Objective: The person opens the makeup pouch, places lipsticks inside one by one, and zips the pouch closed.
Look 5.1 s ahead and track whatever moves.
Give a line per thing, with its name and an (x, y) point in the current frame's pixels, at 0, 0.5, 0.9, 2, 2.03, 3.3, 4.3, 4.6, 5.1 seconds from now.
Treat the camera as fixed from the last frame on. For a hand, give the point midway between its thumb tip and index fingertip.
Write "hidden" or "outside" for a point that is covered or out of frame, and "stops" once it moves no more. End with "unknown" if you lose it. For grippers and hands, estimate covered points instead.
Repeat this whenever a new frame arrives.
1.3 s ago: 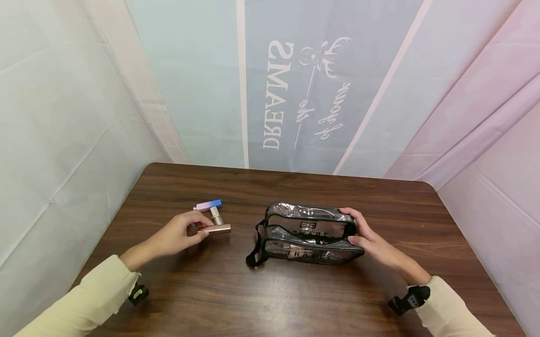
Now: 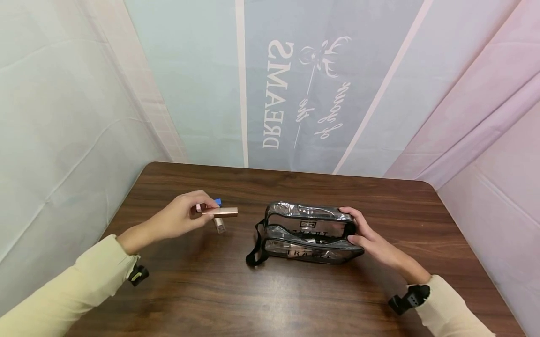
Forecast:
gold lipstick tube: (220, 212) (230, 207) (244, 207) (297, 213) (298, 214) (305, 225) hidden hidden hidden
left hand: (217, 215) (227, 211) (243, 209) (295, 215) (297, 215) (308, 219) (308, 219) (307, 217) (298, 207)

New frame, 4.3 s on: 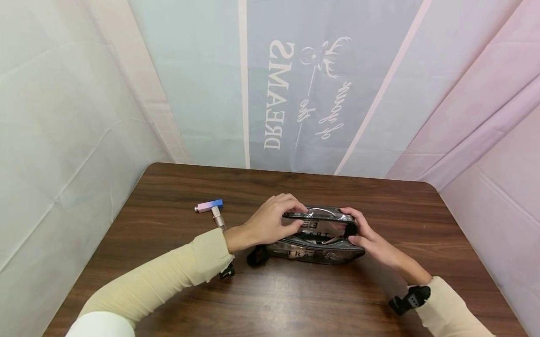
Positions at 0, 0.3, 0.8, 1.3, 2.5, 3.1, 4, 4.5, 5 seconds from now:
left hand: (309, 219) (308, 217) (300, 208) (274, 201) (221, 220) (216, 222) (220, 219) stops

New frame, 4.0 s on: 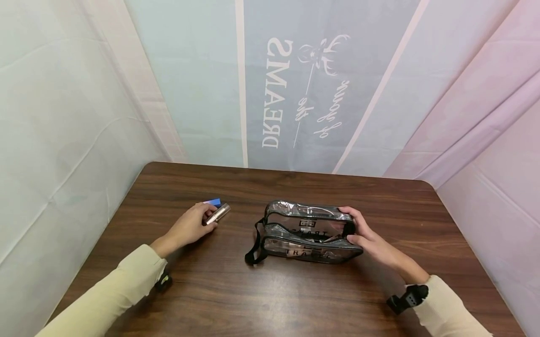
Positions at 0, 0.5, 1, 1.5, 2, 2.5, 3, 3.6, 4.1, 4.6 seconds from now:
silver lipstick with clear cap: (218, 214) (219, 215) (219, 214) (219, 215) (219, 216) (222, 213) (231, 212) (250, 211) (277, 212) (303, 216)
left hand: (218, 219) (219, 221) (218, 219) (219, 219) (218, 221) (221, 217) (231, 217) (252, 215) (278, 215) (304, 219)

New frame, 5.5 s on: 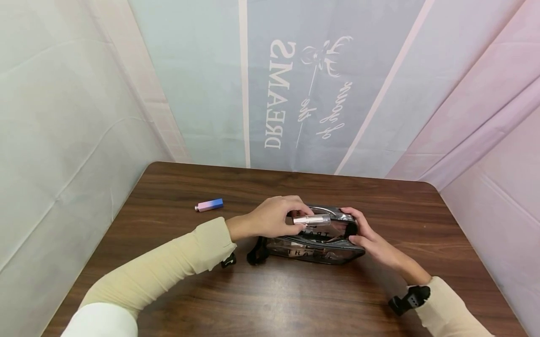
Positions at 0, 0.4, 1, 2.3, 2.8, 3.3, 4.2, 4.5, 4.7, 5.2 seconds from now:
silver lipstick with clear cap: (311, 220) (311, 220) (312, 237) stops
left hand: (314, 223) (314, 222) (315, 223) (311, 218) (302, 212) (284, 209) (224, 193) (210, 193) (204, 195) (196, 197)

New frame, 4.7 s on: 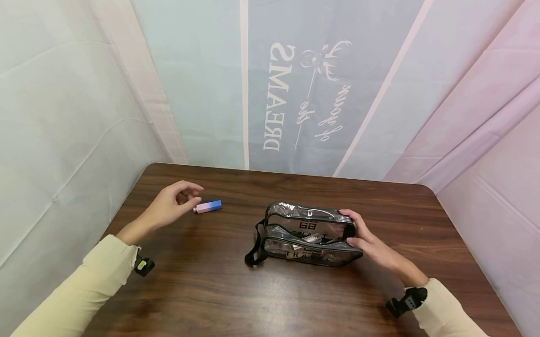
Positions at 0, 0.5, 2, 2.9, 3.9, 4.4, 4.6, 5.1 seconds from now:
pink and blue lipstick tube: (208, 206) (208, 206) (207, 206) (207, 206) (204, 202) (199, 201) (198, 200) (205, 200)
left hand: (203, 196) (195, 199) (207, 209) (210, 209) (206, 206) (202, 205) (201, 203) (208, 205)

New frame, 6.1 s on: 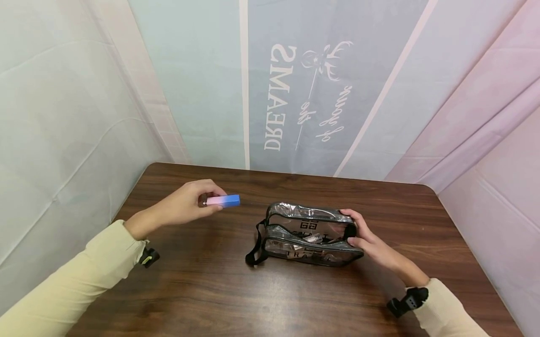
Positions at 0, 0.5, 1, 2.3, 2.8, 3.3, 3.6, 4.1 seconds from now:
pink and blue lipstick tube: (222, 201) (236, 201) (254, 202) (308, 214) (310, 218) (308, 232) stops
left hand: (225, 205) (241, 205) (260, 207) (314, 217) stops

